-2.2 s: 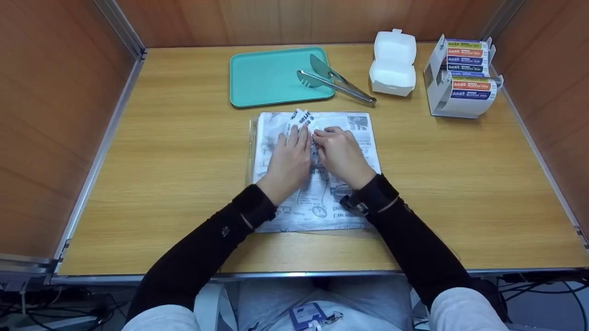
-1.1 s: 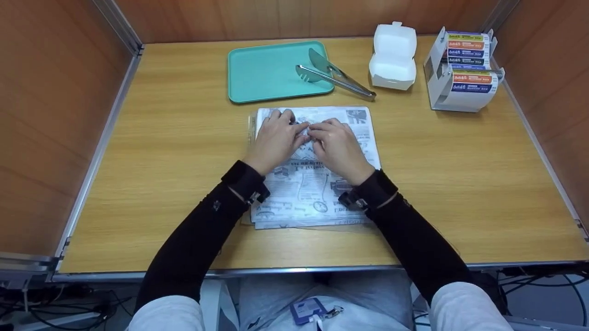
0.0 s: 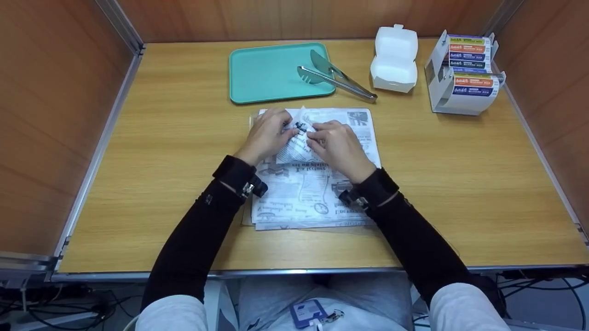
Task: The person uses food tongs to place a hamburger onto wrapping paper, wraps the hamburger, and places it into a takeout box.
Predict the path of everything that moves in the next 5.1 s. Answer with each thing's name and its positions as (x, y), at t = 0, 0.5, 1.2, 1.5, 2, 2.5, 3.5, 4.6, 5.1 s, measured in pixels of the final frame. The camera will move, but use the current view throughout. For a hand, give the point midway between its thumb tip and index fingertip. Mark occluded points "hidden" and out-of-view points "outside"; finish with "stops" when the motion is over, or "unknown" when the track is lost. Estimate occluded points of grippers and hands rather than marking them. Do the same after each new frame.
left hand: (291, 130) (293, 132) (292, 124) (303, 126) (306, 135) (307, 140) stops
right hand: (302, 138) (309, 128) (311, 125) (310, 118) (303, 129) (321, 123) (469, 91) (455, 84) (451, 84)

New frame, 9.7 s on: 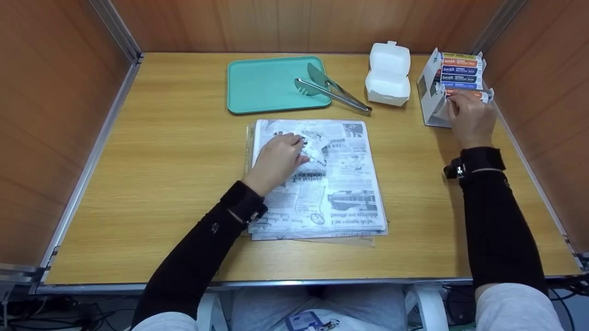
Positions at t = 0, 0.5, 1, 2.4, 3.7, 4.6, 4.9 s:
blue label sticker: hidden hidden (462, 95) (474, 101) (497, 110) (515, 109) (483, 104)
right hand: (446, 97) (457, 97) (466, 94) (469, 98) (507, 110) (518, 114) (488, 106)

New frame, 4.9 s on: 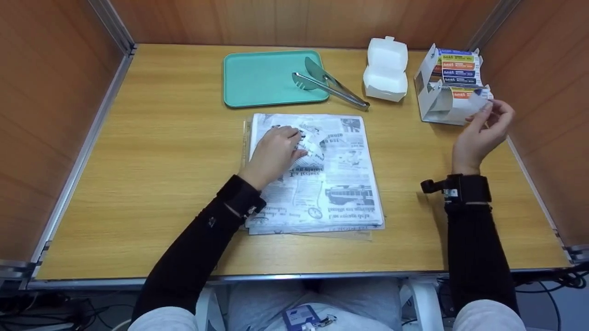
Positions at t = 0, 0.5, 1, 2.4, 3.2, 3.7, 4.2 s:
blue label sticker: (480, 99) (377, 124) (350, 129) (325, 134) (321, 146) stops
right hand: (485, 102) (380, 111) (345, 106) (329, 124) (318, 139) (317, 139) (322, 132)

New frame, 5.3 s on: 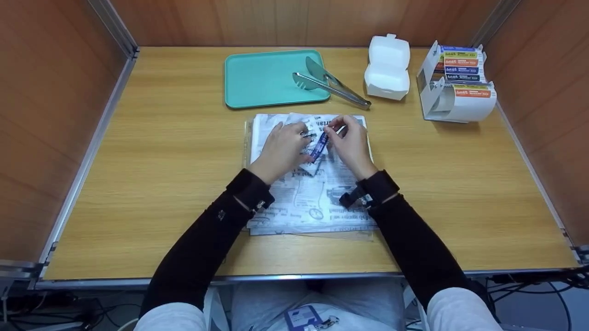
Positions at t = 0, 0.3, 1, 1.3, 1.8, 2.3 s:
blue label sticker: (318, 147) (317, 148) (301, 149) stops
right hand: (323, 128) (315, 137) (342, 123) (371, 97) (384, 88) (384, 98)

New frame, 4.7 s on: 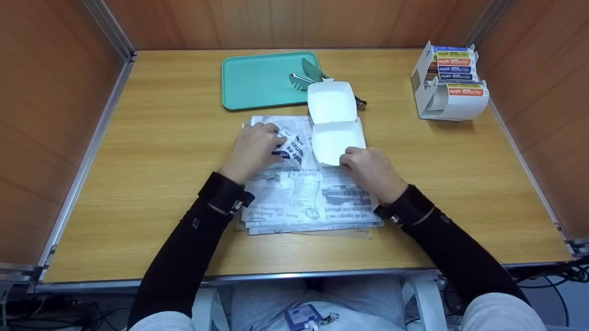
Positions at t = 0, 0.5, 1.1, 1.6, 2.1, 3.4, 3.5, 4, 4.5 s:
hamburger wrapped in newsprint paper: (282, 147) (275, 147) (275, 147) (276, 147) (268, 146) (265, 151) (265, 152) (259, 145) (290, 119)
blue label sticker: (281, 154) (273, 155) (272, 156) (272, 156) (265, 157) (265, 158) (265, 159) (260, 157) (294, 134)
white clamshell takeout box: (335, 123) (328, 124) (316, 131) stops
left hand: (282, 152) (275, 153) (274, 144) (271, 144) (251, 148) (245, 138) (243, 139) (235, 135) (264, 109)
right hand: (336, 167) (330, 167) (322, 173) (308, 171) (274, 145) (277, 141) (276, 144) (269, 133) (299, 109)

